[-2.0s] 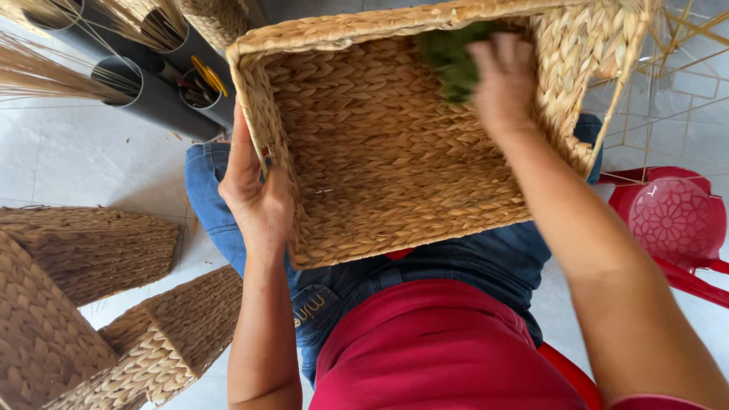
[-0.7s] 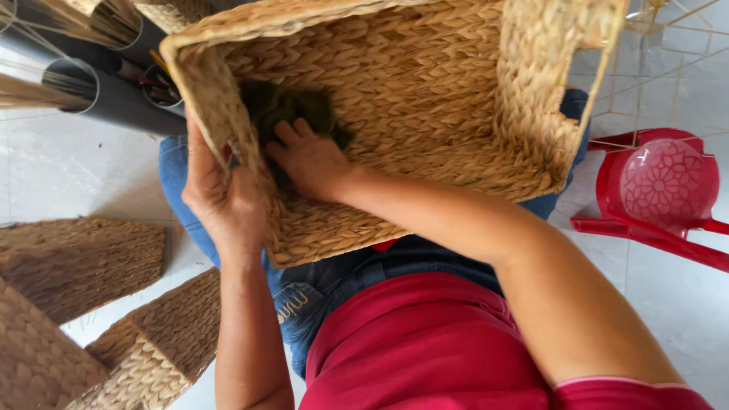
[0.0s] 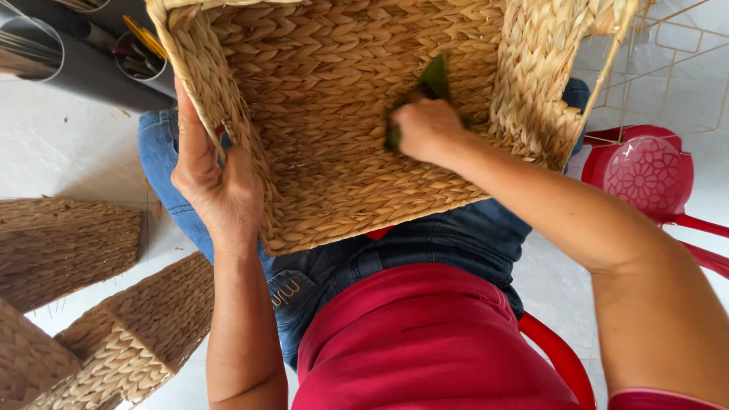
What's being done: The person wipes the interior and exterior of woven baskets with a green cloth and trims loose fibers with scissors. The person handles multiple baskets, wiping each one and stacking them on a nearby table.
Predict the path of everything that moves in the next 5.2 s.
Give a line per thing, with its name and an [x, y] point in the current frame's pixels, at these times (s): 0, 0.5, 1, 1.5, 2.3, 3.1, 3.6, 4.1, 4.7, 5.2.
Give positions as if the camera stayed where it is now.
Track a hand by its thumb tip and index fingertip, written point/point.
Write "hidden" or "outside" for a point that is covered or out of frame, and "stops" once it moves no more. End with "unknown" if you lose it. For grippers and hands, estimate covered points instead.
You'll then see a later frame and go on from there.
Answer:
green cloth: [424, 93] [350, 131] [353, 62] [449, 34] [393, 20] [353, 46] [353, 73] [461, 85] [299, 123] [395, 69]
large woven basket: [376, 102] [380, 102] [387, 94] [395, 95] [395, 96] [396, 93] [391, 92] [392, 92] [391, 90] [388, 102]
left hand: [235, 150]/[189, 81] [234, 150]/[188, 84] [233, 141]/[188, 74] [240, 134]/[194, 69] [240, 123]/[192, 63] [244, 127]/[202, 72] [238, 132]/[189, 72] [244, 127]/[199, 71] [234, 129]/[187, 66] [236, 151]/[193, 69]
right hand: [414, 143]/[401, 135] [376, 139]/[360, 135] [347, 108]/[336, 72] [480, 55]/[464, 27] [443, 32]/outside [391, 83]/[376, 38] [330, 143]/[314, 95] [483, 115]/[456, 93] [298, 143]/[287, 98] [423, 71]/[404, 56]

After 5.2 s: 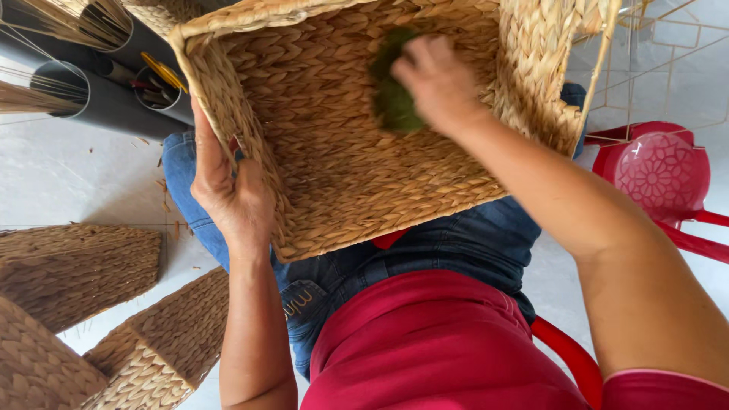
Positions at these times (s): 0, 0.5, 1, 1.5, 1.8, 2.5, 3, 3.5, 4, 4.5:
green cloth: [395, 82] [290, 73] [444, 36] [275, 131] [387, 105] [289, 159] [442, 111] [312, 92] [411, 35] [346, 97]
large woven basket: [387, 114] [390, 106] [390, 111] [388, 102] [385, 106] [390, 104] [393, 107] [401, 89] stops
left hand: [246, 170]/[203, 97] [239, 162]/[194, 93] [251, 148]/[208, 93] [241, 148]/[197, 94] [241, 147]/[202, 92] [242, 142]/[196, 96] [250, 137]/[207, 90] [250, 137]/[202, 89] [261, 150]/[210, 80] [260, 154]/[231, 127]
right hand: [422, 82]/[402, 69] [314, 104]/[294, 60] [463, 44]/[442, 14] [316, 146]/[280, 124] [430, 102]/[404, 90] [316, 171]/[283, 157] [460, 120]/[446, 102] [353, 111]/[325, 82] [423, 69]/[422, 25] [386, 113]/[361, 79]

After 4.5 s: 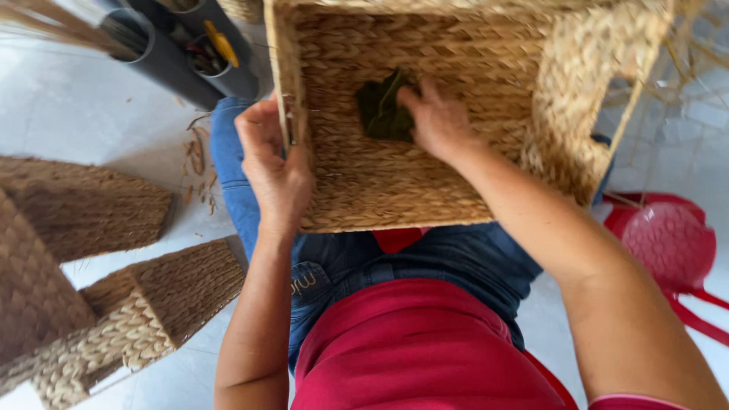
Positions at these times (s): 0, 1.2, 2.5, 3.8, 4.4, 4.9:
green cloth: [385, 107] [659, 137] [607, 46] [615, 63] stops
large woven basket: [444, 108] [380, 72] [32, 212] [108, 116] [120, 131] [123, 141]
left hand: [297, 139]/[279, 107] [257, 140]/[241, 81] outside [208, 153]/[171, 144] [115, 155]/[156, 159] [111, 140]/[146, 150]
right hand: [418, 131]/[403, 94] [725, 138]/[696, 95] [648, 55]/[629, 26] [660, 74]/[638, 39] [664, 74]/[640, 40] [670, 70]/[641, 47]

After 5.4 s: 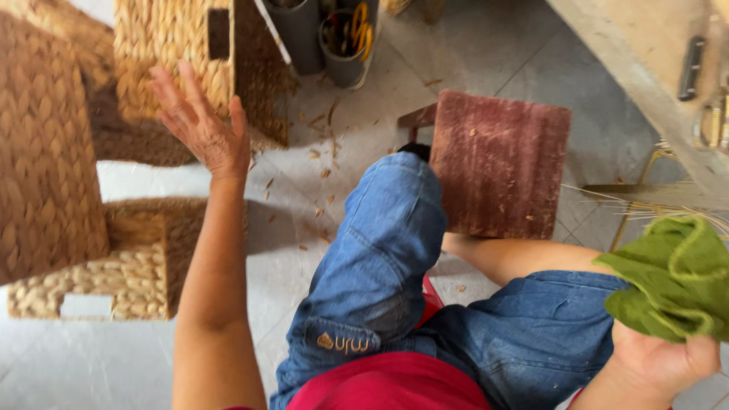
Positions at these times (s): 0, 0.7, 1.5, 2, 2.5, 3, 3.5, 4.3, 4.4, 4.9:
green cloth: [672, 279] [594, 144] [575, 162] [583, 173] [574, 165] [573, 169] [578, 166] [567, 155] [566, 152] [572, 152]
left hand: [229, 103]/[183, 72] [247, 39]/[227, 10] unknown
right hand: [704, 317]/[703, 269] [605, 158]/[630, 129] [589, 179]/[605, 151] [594, 192]/[611, 165] [586, 182]/[601, 156] [583, 185]/[600, 160] [588, 183]/[604, 159] [576, 171]/[593, 146] stops

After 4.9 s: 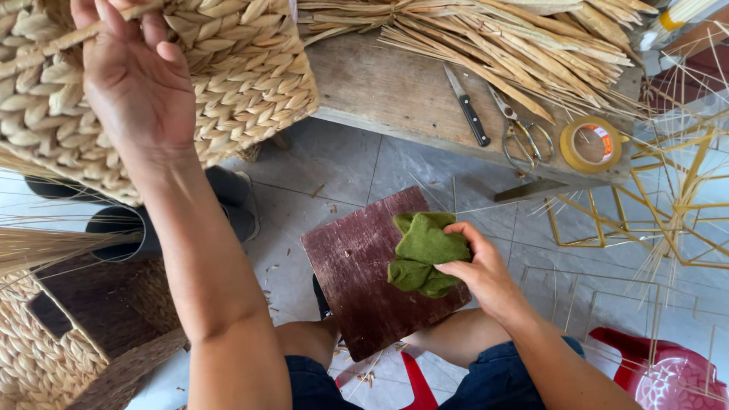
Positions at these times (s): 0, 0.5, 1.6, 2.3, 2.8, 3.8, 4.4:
green cloth: [427, 254] [317, 216] [433, 207] [421, 172] [414, 189] [426, 175] [448, 166]
large woven basket: [171, 85] [190, 112] [363, 75] [359, 67] [339, 77] [356, 89] [375, 110]
medium woven basket: [96, 42] [40, 20] [362, 61] [360, 53] [340, 63] [353, 75] [373, 94]
small woven basket: [88, 14] outside [364, 28] [365, 14] [347, 39] [355, 43] [382, 42]
left hand: [102, 22]/outside [141, 36]/outside [403, 107]/[375, 77] [411, 85]/[374, 81] [399, 128]/[361, 130] [418, 118]/[391, 126] [455, 93]/[426, 101]
right hand: [438, 267]/[441, 236] [322, 210]/[315, 178] [441, 198]/[432, 180] [440, 149]/[428, 139] [450, 134]/[418, 145] [470, 122]/[440, 129] [497, 115]/[463, 119]

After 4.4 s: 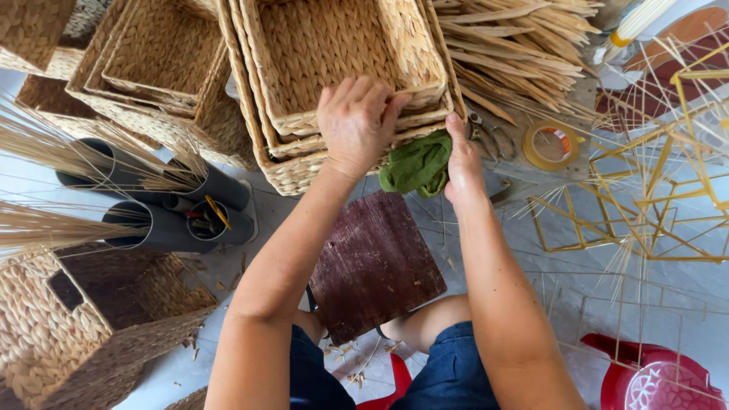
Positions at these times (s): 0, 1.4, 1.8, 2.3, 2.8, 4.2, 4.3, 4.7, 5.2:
green cloth: [417, 164] [396, 179] [398, 189] [402, 181] [397, 190] hidden hidden [417, 159] [382, 169]
large woven basket: [347, 114] [326, 129] [333, 156] [338, 161] [335, 159] hidden hidden [355, 93] [355, 84]
medium woven basket: [345, 100] [328, 118] [333, 139] [338, 147] [341, 141] hidden hidden [358, 41] [345, 55]
small woven basket: [342, 55] [333, 53] [308, 66] [309, 69] [293, 64] [355, 112] [346, 116] [14, 217] [133, 296]
left hand: [404, 94]/[383, 102] [399, 84]/[378, 93] [343, 52]/[320, 62] [348, 49]/[325, 62] [291, 36]/[280, 52] [344, 114]/[299, 130] [208, 47]/[211, 70] outside outside
right hand: [452, 117]/[430, 124] [406, 127]/[437, 114] [387, 145]/[420, 132] [394, 139]/[426, 128] [386, 147]/[415, 135] [406, 117]/[427, 103] [412, 112]/[433, 98] [430, 98]/[455, 97] [411, 104]/[434, 91]

